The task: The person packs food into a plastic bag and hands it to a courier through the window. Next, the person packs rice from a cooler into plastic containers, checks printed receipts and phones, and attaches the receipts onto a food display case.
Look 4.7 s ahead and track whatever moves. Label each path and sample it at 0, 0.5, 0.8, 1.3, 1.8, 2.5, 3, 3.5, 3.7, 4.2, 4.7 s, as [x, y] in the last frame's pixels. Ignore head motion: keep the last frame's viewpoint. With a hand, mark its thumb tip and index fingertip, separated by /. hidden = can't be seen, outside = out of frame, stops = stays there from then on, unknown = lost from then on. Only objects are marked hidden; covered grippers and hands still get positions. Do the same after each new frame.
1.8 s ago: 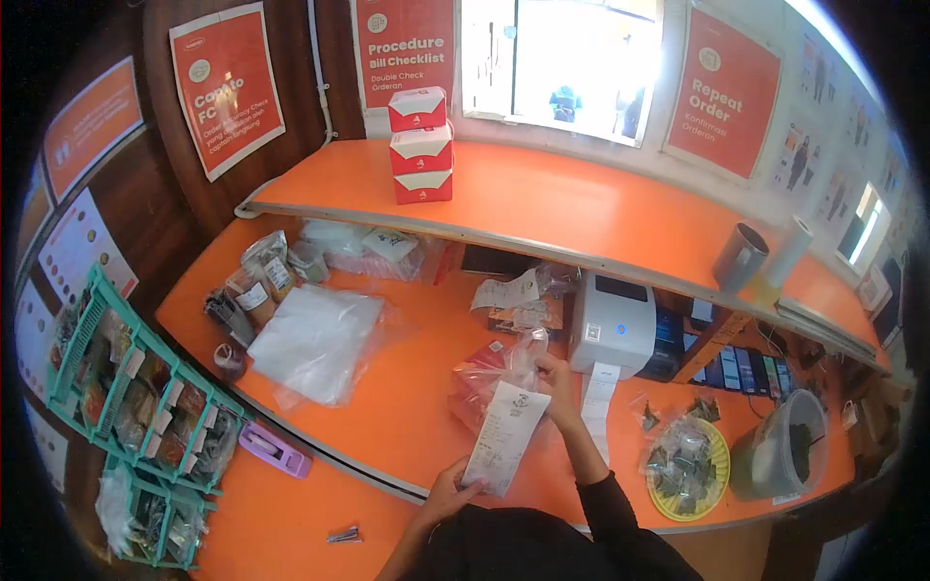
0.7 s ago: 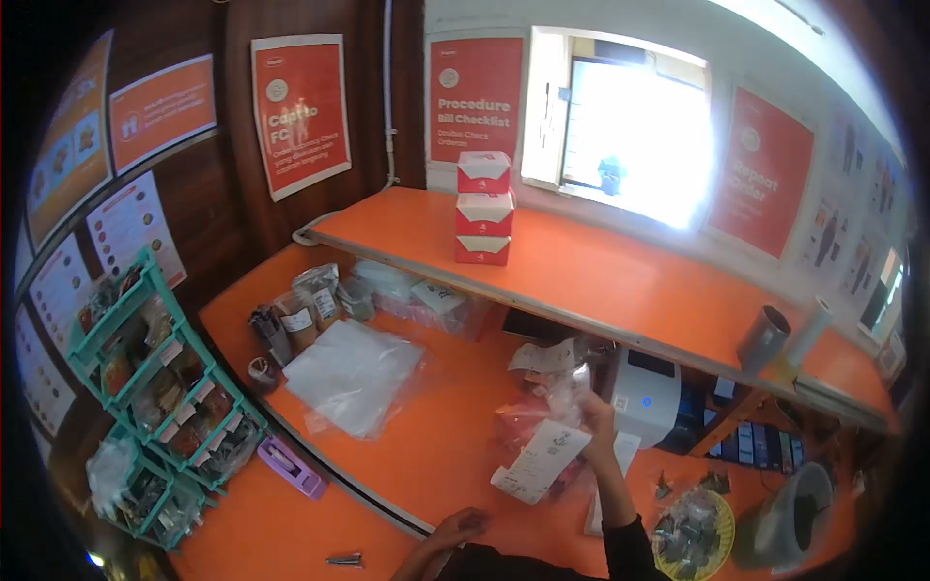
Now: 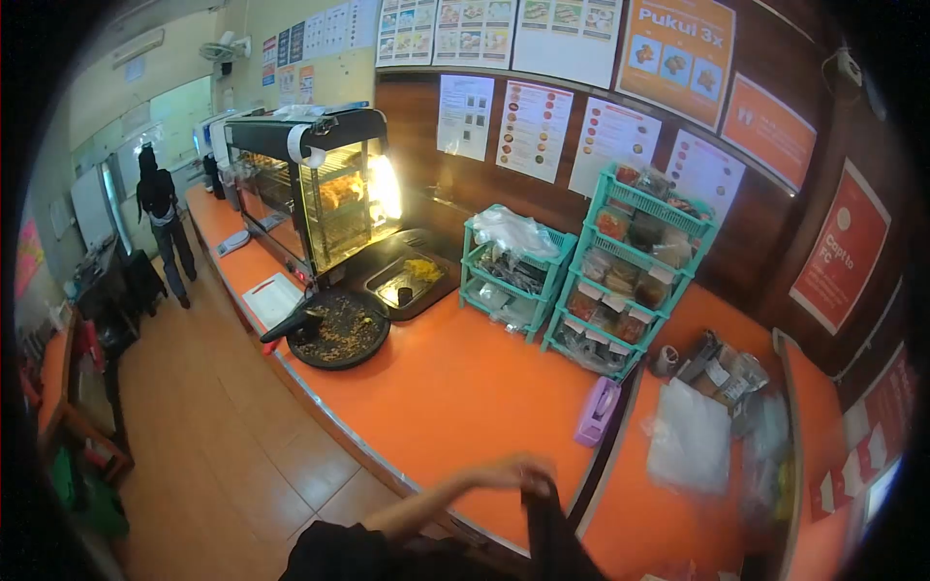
left hand: [528, 468]/[538, 460] [343, 341]/[362, 310] [648, 512]/[659, 496] outside [646, 535]/[647, 533] [643, 531]/[646, 533] [644, 528]/[647, 530] [643, 531]/[647, 532] [643, 528]/[644, 529] outside outside
right hand: [688, 580]/[700, 578] outside outside outside unknown

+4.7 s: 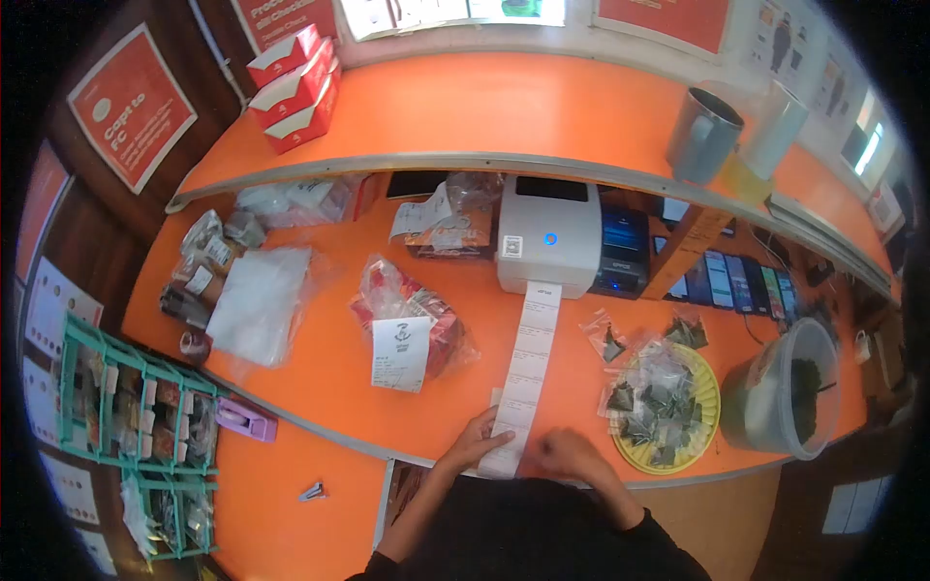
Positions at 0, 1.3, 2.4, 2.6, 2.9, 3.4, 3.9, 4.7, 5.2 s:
plastic bag of red food boxes with receipt: [407, 322] [384, 147] [396, 22] [396, 22] [396, 22] [396, 22] hidden hidden hidden
long strip of printed labels: [523, 381] [427, 420] [540, 369] [540, 377] [540, 379] [275, 478] outside outside outside
left hand: [514, 435]/[516, 409] [353, 274]/[347, 228] [528, 392]/[516, 361] [541, 420]/[542, 396] [540, 449]/[541, 437] [369, 512]/[345, 473] outside outside outside
right hand: [524, 451]/[529, 444] [392, 34]/[380, 31] [481, 49]/[496, 43] [535, 266]/[549, 266] [544, 343]/[548, 343] [287, 453]/[289, 448] outside outside outside

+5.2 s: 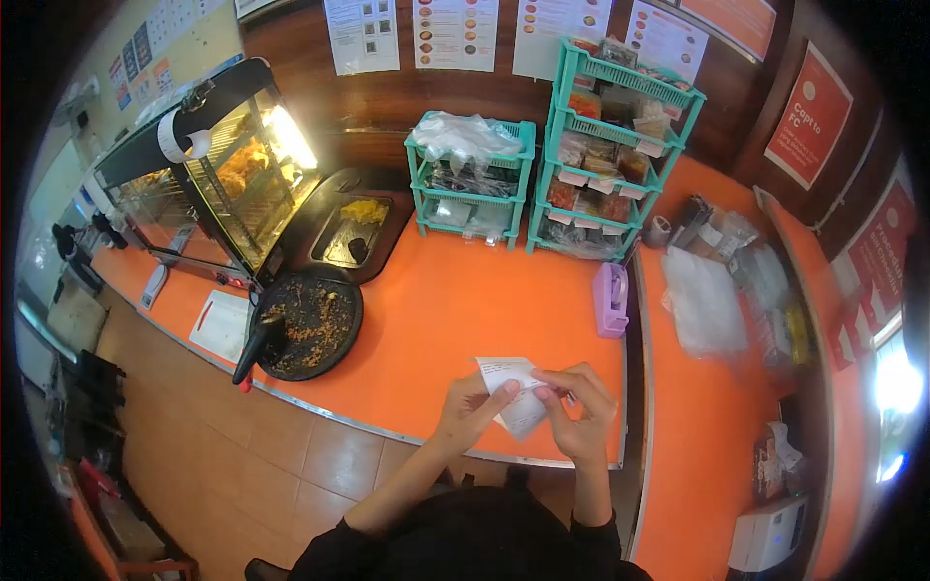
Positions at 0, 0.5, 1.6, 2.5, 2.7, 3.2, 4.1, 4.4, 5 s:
long strip of printed labels: [514, 395] [519, 362] [494, 381] [546, 331] [506, 331] [487, 290] stops
printed order receipt: [180, 137] [180, 137] [180, 137] [180, 137] [180, 137] [180, 137] [163, 158] [158, 167] [127, 169]
small white sticker label: hidden [610, 364] [547, 323] [590, 309] [514, 301] [280, 278] [113, 118] stops
small white sticker label: hidden hidden [540, 362] [561, 362] [488, 368] [268, 322] hidden hidden hidden
left hand: [510, 387]/[525, 376] [517, 356]/[526, 348] [525, 356]/[529, 360] [529, 248]/[543, 255] [497, 283]/[506, 297] [189, 261]/[204, 245] [160, 182]/[165, 174] [165, 200]/[171, 198] [174, 201]/[178, 197]
right hand: [540, 390]/[541, 373] [568, 413]/[578, 384] [545, 364]/[546, 336] [573, 348]/[590, 309] [503, 359]/[518, 316] [272, 350]/[304, 276] [138, 140]/[110, 132] stops

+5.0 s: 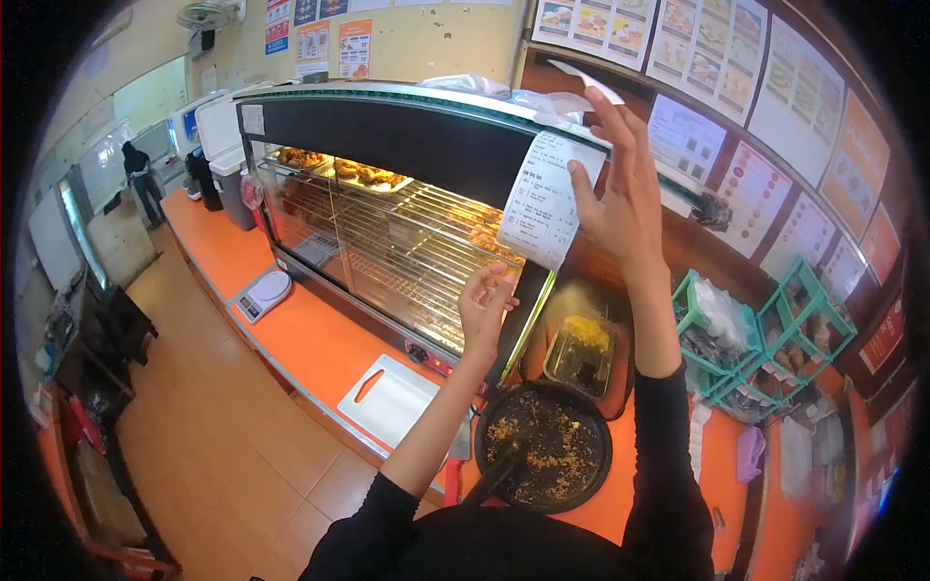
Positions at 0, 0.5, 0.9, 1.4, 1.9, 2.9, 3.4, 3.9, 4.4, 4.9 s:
printed order receipt: [546, 199] [554, 201] [546, 224] [544, 222] [542, 232] [546, 223] [543, 226] [514, 208] hidden hidden
small white sticker label: [584, 81] [667, 128] [542, 94] [562, 88] [567, 93] [573, 89] [576, 87] [587, 78] [206, 256] [95, 346]
small white sticker label: hidden [634, 163] [549, 116] [548, 115] [548, 120] [560, 126] [555, 119] [545, 106] [195, 343] [173, 341]
left hand: [512, 277]/[505, 268] [521, 272]/[481, 231] [534, 266]/[499, 210] [517, 284]/[494, 253] [512, 275]/[499, 257] [532, 254]/[533, 257] [507, 346]/[510, 361] [349, 487]/[355, 492] [252, 507]/[257, 507] [182, 509]/[189, 511]
right hand: [583, 164]/[595, 96] [633, 219]/[692, 159] [570, 153]/[557, 90] [571, 157]/[560, 99] [572, 161]/[562, 99] [577, 163]/[577, 87] [574, 164]/[572, 87] [555, 139]/[577, 83] [205, 342]/[205, 321] [175, 352]/[175, 317]

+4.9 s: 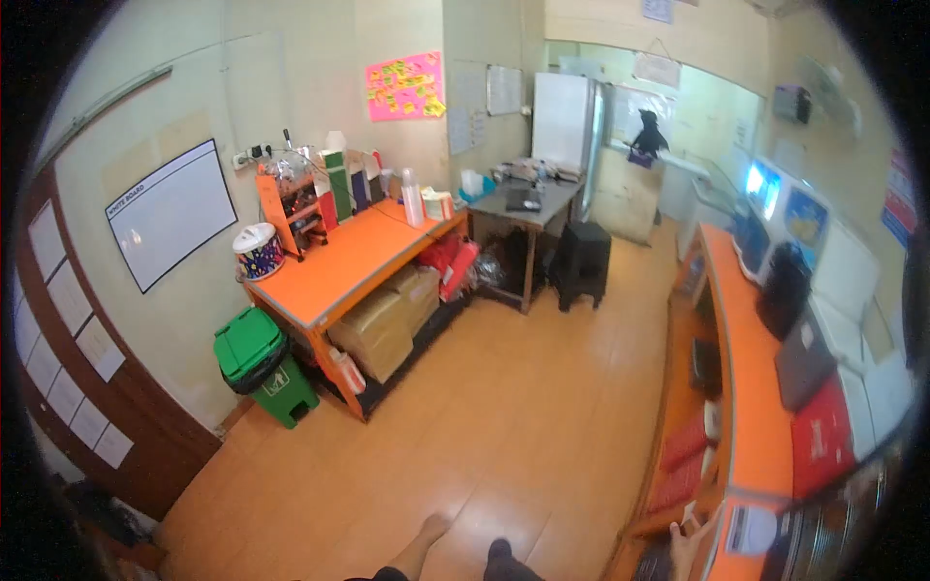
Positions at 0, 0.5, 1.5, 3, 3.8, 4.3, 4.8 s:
small white sticker label: [656, 459] [511, 280] [494, 170] [477, 178] [470, 185] [473, 183] [449, 156]
small white sticker label: [689, 514] [503, 290] [485, 174] hidden hidden hidden hidden
left hand: [451, 522]/[453, 526] [387, 461]/[388, 472] [452, 180]/[448, 177] [434, 196]/[428, 199] [430, 192]/[425, 193] [444, 178]/[443, 177] [422, 177]/[431, 185]
right hand: [676, 524]/[720, 502] [506, 300]/[513, 276] [484, 185]/[496, 175] [471, 184]/[478, 179] [464, 191]/[471, 184] [463, 186]/[472, 183] [455, 159]/[451, 158]

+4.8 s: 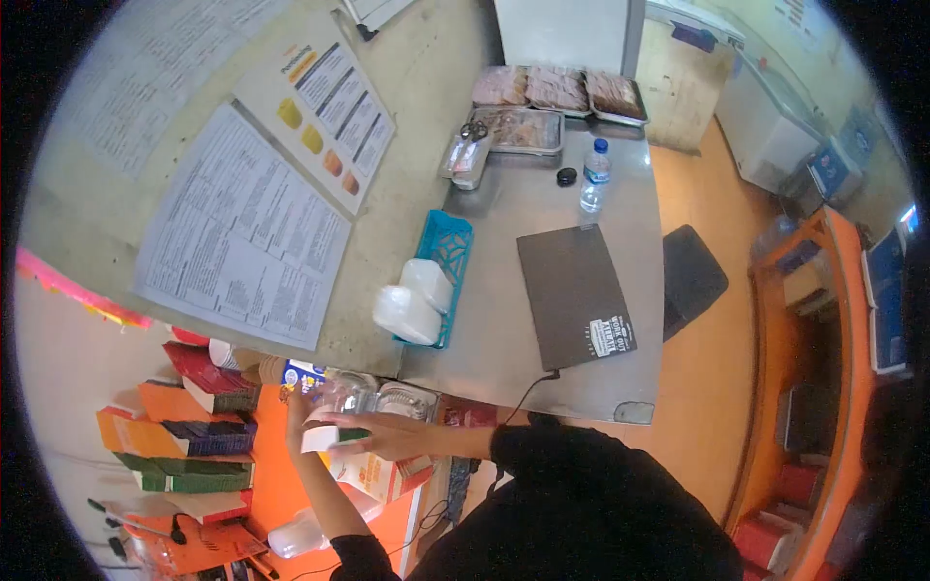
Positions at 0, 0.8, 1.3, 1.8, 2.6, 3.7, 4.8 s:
small white sticker label: [320, 437] [282, 391] [314, 365] [472, 241] [347, 421] [381, 456] hidden
small white sticker label: hidden hidden hidden [446, 320] [361, 503] [334, 503] outside
clear plastic clamshell containers: [400, 402] [400, 402] [391, 415] [462, 378] [338, 441] [404, 479] outside
left hand: [293, 381]/[325, 383] [350, 394]/[337, 388] [363, 407]/[325, 381] [332, 399]/[323, 394] [345, 507]/[331, 449] [402, 529]/[363, 488] outside
right hand: [346, 447]/[327, 417] [327, 411]/[274, 394] [379, 414]/[307, 371] [457, 369]/[501, 254] [385, 534]/[379, 410] [406, 535]/[351, 467] unknown

